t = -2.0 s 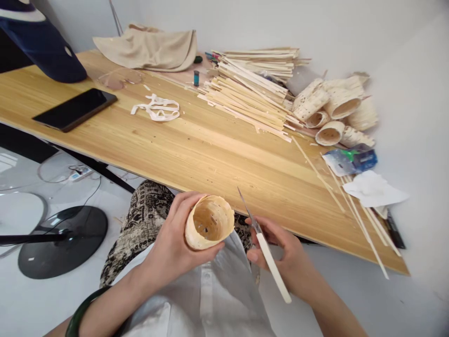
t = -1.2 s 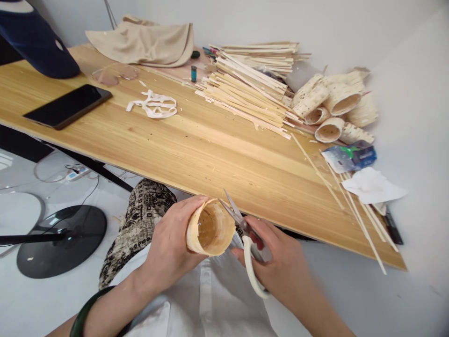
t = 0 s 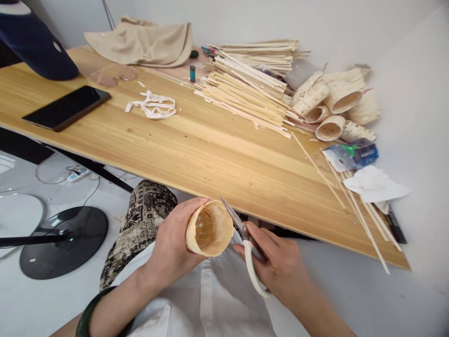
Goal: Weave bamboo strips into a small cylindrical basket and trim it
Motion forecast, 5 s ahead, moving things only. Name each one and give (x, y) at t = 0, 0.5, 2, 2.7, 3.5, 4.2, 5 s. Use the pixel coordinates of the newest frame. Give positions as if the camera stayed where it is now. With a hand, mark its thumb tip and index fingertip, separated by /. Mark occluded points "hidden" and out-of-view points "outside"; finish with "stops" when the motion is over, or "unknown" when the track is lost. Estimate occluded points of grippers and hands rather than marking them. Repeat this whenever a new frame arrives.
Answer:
small woven bamboo basket: (210, 228) (214, 236) (207, 226) (207, 227) (207, 230) (205, 225) (198, 241)
white-handled scissors: (248, 243) (253, 244) (239, 247) (238, 247) (237, 245) (244, 242) (312, 191)
left hand: (216, 235)/(209, 202) (215, 249)/(215, 209) (216, 234)/(208, 201) (218, 236)/(208, 203) (220, 240)/(207, 205) (214, 234)/(204, 200) (201, 214)/(214, 213)
right hand: (239, 245)/(241, 226) (238, 252)/(241, 229) (222, 257)/(230, 230) (226, 247)/(234, 228) (229, 243)/(233, 225) (234, 242)/(241, 221) (310, 193)/(312, 186)

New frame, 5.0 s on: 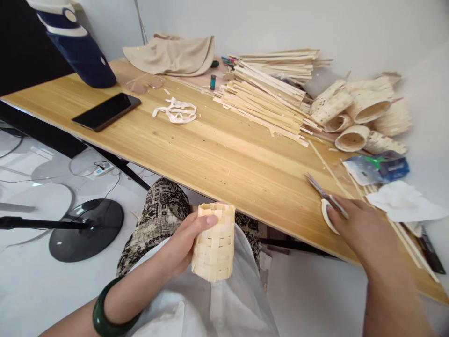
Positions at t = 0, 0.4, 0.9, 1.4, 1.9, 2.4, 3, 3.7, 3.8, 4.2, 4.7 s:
small woven bamboo basket: (213, 242) (221, 238) (216, 222) (216, 222) (218, 228) (217, 230) (214, 226) (222, 229) (221, 231) (224, 230) (235, 240)
white-handled scissors: (330, 203) (337, 204) (297, 230) (259, 250) (252, 248) (255, 249) (341, 201) (353, 202) stops
left hand: (219, 216)/(229, 216) (224, 234)/(227, 201) (225, 232)/(216, 198) (223, 232)/(215, 201) (225, 236)/(216, 204) (225, 239)/(217, 205) (233, 231)/(218, 197) (241, 244)/(232, 198) (241, 246)/(233, 201) (245, 252)/(238, 202) (250, 274)/(252, 214)
right hand: (328, 205)/(330, 197) (332, 207)/(338, 200) (287, 238)/(283, 216) (242, 265)/(246, 229) (237, 264)/(243, 232) (244, 254)/(246, 238) (343, 202)/(347, 195) (231, 202)/(224, 193) (222, 208)/(216, 201) (221, 213)/(218, 223) (226, 235)/(228, 248)

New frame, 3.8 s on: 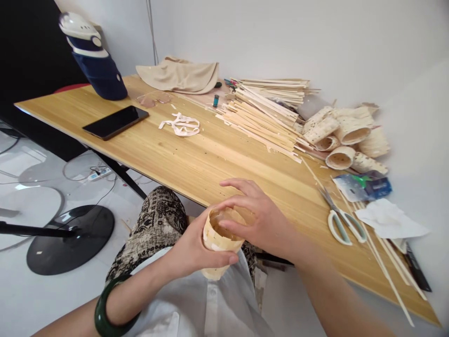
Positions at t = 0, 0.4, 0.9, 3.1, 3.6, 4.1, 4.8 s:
small woven bamboo basket: (221, 242) (223, 241) (234, 250) (211, 238) (214, 234) (210, 230) (212, 230)
white-handled scissors: (340, 218) (340, 218) (340, 218) (337, 231) (311, 250) (260, 286) (244, 271)
left hand: (240, 257)/(232, 212) (243, 262)/(237, 214) (247, 285)/(250, 225) (233, 265)/(210, 205) (227, 242)/(213, 208) (215, 227)/(210, 209) (219, 230)/(212, 209)
right hand: (222, 219)/(217, 212) (222, 224)/(219, 233) (226, 245)/(228, 258) (336, 234)/(337, 228) unknown

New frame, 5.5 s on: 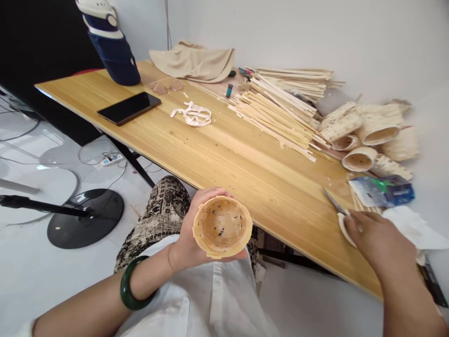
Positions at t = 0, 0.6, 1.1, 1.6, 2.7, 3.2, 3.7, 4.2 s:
small woven bamboo basket: (222, 227) (260, 168) (279, 154) (269, 151) (265, 124) (268, 134) (262, 137) (266, 142)
left hand: (245, 259)/(223, 192) (273, 198)/(266, 131) (275, 164)/(287, 138) (270, 161)/(282, 137) (270, 120)/(276, 135) (273, 130)/(275, 136) (276, 132)/(269, 141) (271, 126)/(271, 139)
right hand: (342, 213)/(339, 211) (264, 154)/(249, 159) (284, 141)/(277, 144) (285, 141)/(275, 141) (285, 146)/(278, 138) (275, 148)/(274, 142) (273, 150)/(274, 140) (273, 154)/(285, 131)

